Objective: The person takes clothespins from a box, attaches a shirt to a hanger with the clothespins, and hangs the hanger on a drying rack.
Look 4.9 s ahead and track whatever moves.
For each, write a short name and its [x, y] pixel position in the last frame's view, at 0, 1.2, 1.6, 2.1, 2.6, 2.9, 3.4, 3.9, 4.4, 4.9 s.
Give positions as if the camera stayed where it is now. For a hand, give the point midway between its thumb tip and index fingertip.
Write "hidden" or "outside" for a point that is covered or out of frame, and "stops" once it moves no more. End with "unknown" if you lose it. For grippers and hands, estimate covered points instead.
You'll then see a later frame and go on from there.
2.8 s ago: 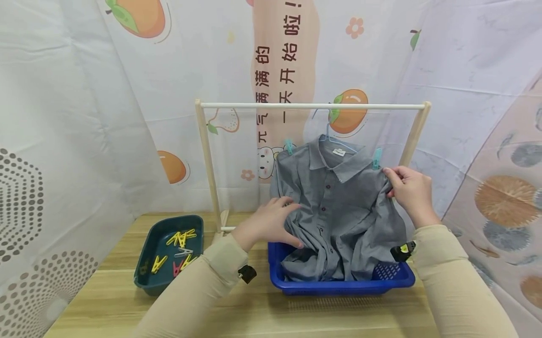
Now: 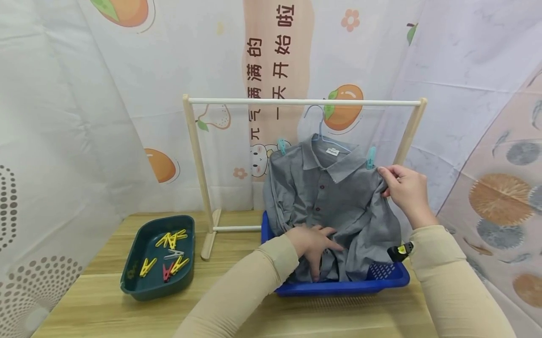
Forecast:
left hand: [332, 269] [321, 267] [320, 260] [314, 247] [327, 247] [339, 253] [353, 263] [338, 260] [327, 255] [327, 250]

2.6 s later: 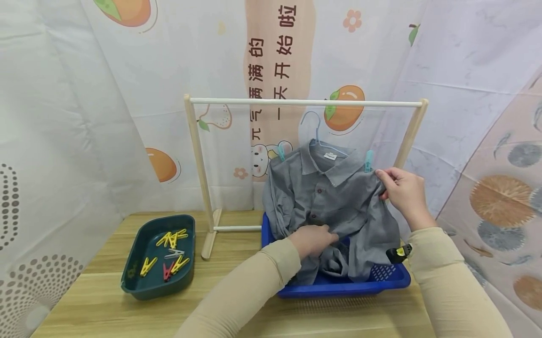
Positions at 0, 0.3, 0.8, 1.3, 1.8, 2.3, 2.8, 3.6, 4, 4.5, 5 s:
gray shirt clipped to a blue hanger: [329, 209] [330, 212] [329, 214] [325, 215] [324, 214] [325, 213] [325, 208] [326, 199] [325, 193] [324, 192] [314, 195]
left hand: [328, 248] [340, 253] [354, 264] [339, 260] [328, 255] [328, 250] [325, 239] [315, 216] [310, 205] [304, 198] [295, 201]

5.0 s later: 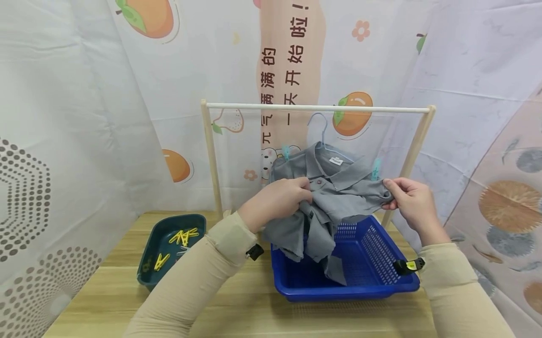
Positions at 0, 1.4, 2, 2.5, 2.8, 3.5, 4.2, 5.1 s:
gray shirt clipped to a blue hanger: [323, 196] [292, 200] [276, 197] [259, 195] [248, 197] [246, 207] [256, 222] [258, 224]
left hand: [304, 201] [267, 200] [247, 196] [228, 191] [216, 191] [202, 219] [225, 254] [241, 276]
right hand: [385, 184] [356, 189] [339, 188] [324, 188] [314, 188] [309, 187] [314, 188] [317, 187]

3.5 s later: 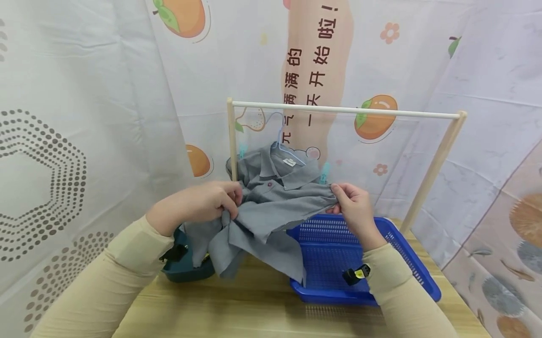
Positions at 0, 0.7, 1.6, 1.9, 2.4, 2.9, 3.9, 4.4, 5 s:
gray shirt clipped to a blue hanger: [267, 205] [275, 220] [277, 222] [278, 222] [279, 223] [280, 223] [281, 225] [278, 227] [278, 233]
left hand: [225, 214] [244, 249] [259, 272] [268, 284] [285, 287] [291, 285] [232, 238] [218, 238] [218, 216]
right hand: [330, 188] [335, 190] [338, 189] [339, 189] [340, 189] [341, 190] [344, 189] [345, 190] [349, 191]

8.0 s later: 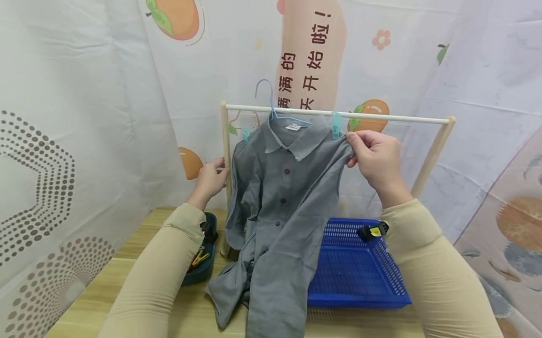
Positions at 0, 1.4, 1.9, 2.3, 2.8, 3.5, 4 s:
gray shirt clipped to a blue hanger: [281, 209] [270, 217] [267, 223] [263, 224] [261, 222] [267, 221] [268, 221]
left hand: [223, 162] [224, 162] [225, 164] [224, 165] [224, 167] [224, 171] [220, 175]
right hand: [347, 136] [321, 149] [315, 160] [310, 173] [306, 180] [318, 177] [332, 176]

